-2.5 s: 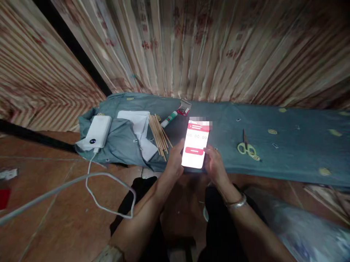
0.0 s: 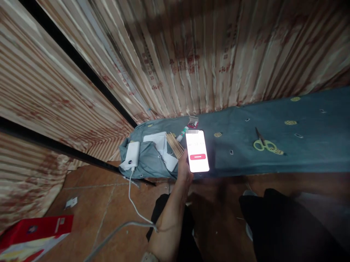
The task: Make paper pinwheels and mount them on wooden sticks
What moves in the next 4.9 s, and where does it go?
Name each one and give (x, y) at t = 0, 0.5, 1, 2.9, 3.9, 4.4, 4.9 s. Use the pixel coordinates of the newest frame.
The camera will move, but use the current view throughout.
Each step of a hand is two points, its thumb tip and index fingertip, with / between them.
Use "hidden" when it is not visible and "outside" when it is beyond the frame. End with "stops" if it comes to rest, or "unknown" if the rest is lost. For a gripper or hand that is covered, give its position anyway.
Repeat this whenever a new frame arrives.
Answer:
smartphone: (197, 151) (202, 150) (207, 149) (208, 152) (267, 165) outside outside
left hand: (189, 147)/(192, 146) (190, 147)/(196, 145) (194, 146)/(202, 144) (198, 149)/(205, 147) (256, 160)/(257, 156) (241, 155)/(234, 152) (236, 149)/(230, 148)

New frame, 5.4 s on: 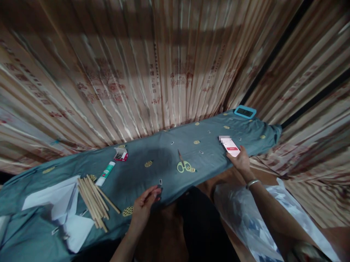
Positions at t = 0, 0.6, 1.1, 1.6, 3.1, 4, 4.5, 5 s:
smartphone: (230, 146) (231, 138) (231, 135) (227, 137) stops
white paper square: hidden hidden hidden hidden hidden (134, 197) (144, 192) (145, 192)
left hand: (159, 192)/(158, 187) (159, 192)/(158, 187) (159, 192)/(158, 188) (161, 195)/(162, 189) (59, 219)/(67, 214) (140, 215)/(144, 211) (140, 203)/(144, 198) (138, 207)/(142, 195)
right hand: (227, 152)/(240, 146) (227, 143)/(239, 138) (228, 140)/(238, 137) (221, 140)/(230, 134) (125, 203)/(121, 199) (146, 202)/(138, 196) (152, 193)/(152, 195) (150, 187)/(152, 190)

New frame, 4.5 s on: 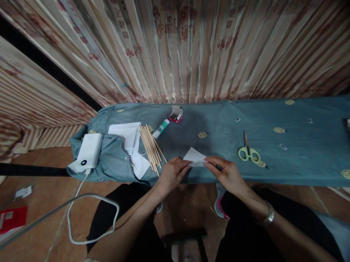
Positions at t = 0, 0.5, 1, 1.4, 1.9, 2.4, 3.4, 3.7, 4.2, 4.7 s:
white paper square: (195, 158) (195, 159) (193, 158) (193, 157) (196, 158) (195, 157) (197, 149) (198, 150) (207, 162) (209, 163)
left hand: (190, 166)/(193, 163) (188, 169)/(193, 161) (195, 186)/(197, 168) (194, 184)/(196, 167) (191, 183)/(196, 167) (193, 184)/(196, 167) (188, 151)/(191, 138) (190, 151)/(192, 142) (198, 164)/(206, 153) (195, 170)/(201, 168)
right hand: (205, 164)/(202, 165) (201, 156)/(201, 159) (201, 156)/(202, 158) (200, 155)/(201, 158) (216, 161)/(215, 152) (208, 161)/(208, 162) (213, 156)/(213, 158) (211, 158)/(211, 158) (209, 159)/(208, 159) (218, 155)/(222, 153)

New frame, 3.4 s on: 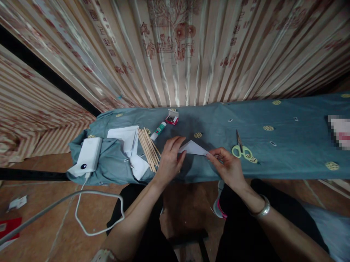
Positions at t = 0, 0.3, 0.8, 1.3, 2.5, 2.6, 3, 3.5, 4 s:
white paper square: (193, 148) (194, 149) (203, 160) (205, 162) (198, 161) (197, 160) (197, 159) (198, 158) (201, 159)
left hand: (184, 150)/(187, 138) (186, 151)/(188, 142) (194, 163)/(201, 151) (192, 169)/(198, 167) (189, 167)/(192, 161) (188, 168)/(192, 157) (200, 184)/(201, 166) (200, 183)/(200, 163) (196, 179)/(199, 164)
right hand: (207, 154)/(208, 156) (206, 156)/(207, 157) (204, 157)/(204, 157) (213, 154)/(216, 152) (205, 161)/(206, 165) (204, 159)/(205, 162) (202, 156)/(204, 161) (203, 156)/(204, 160) (200, 162)/(202, 157)

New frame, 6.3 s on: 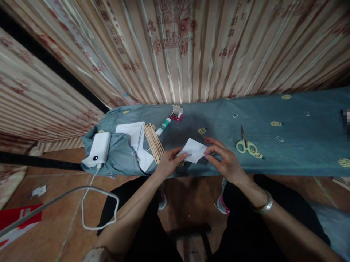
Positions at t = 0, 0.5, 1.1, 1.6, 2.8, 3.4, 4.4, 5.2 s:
white paper square: (193, 151) (190, 151) (185, 137) (184, 131) (187, 124) (181, 122) (184, 123) (186, 124)
green-handled scissors: (246, 143) (246, 143) (244, 142) (236, 138) (212, 141) (200, 155) stops
left hand: (189, 153)/(189, 151) (189, 152)/(186, 156) (181, 137)/(179, 140) (180, 132)/(178, 131) (182, 126)/(180, 127) (175, 124)/(175, 127) (178, 126)/(178, 127) (181, 127)/(180, 130)
right hand: (206, 155)/(205, 156) (205, 155)/(203, 156) (241, 141)/(249, 146) (233, 143)/(233, 142) (210, 142)/(205, 141) (200, 158)/(193, 156) (198, 158)/(194, 155) (199, 157)/(194, 154)

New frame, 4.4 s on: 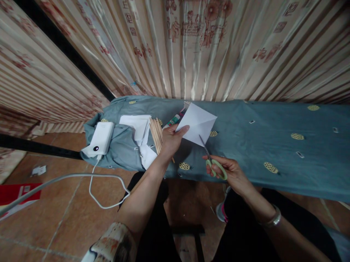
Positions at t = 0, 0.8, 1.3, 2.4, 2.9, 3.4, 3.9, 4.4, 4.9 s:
white paper square: (197, 124) (199, 125) (202, 128) (201, 127) (195, 126) (214, 158) (214, 139) (207, 133) (195, 122)
green-handled scissors: (212, 162) (213, 160) (214, 159) (214, 160) (241, 151) (235, 147) (237, 139) (230, 145) (212, 165)
left hand: (190, 126)/(188, 127) (193, 128)/(191, 130) (195, 129)/(193, 131) (196, 130)/(194, 131) (190, 128)/(187, 129) (210, 154)/(205, 155) (224, 152)/(216, 150) (210, 140)/(204, 137) (199, 129)/(193, 122)
right hand: (210, 166)/(203, 160) (210, 164)/(203, 159) (211, 163)/(204, 157) (211, 163)/(203, 158) (233, 155)/(229, 148) (224, 158)/(226, 146) (222, 141)/(228, 138) (216, 147)/(220, 143) (209, 171)/(203, 165)

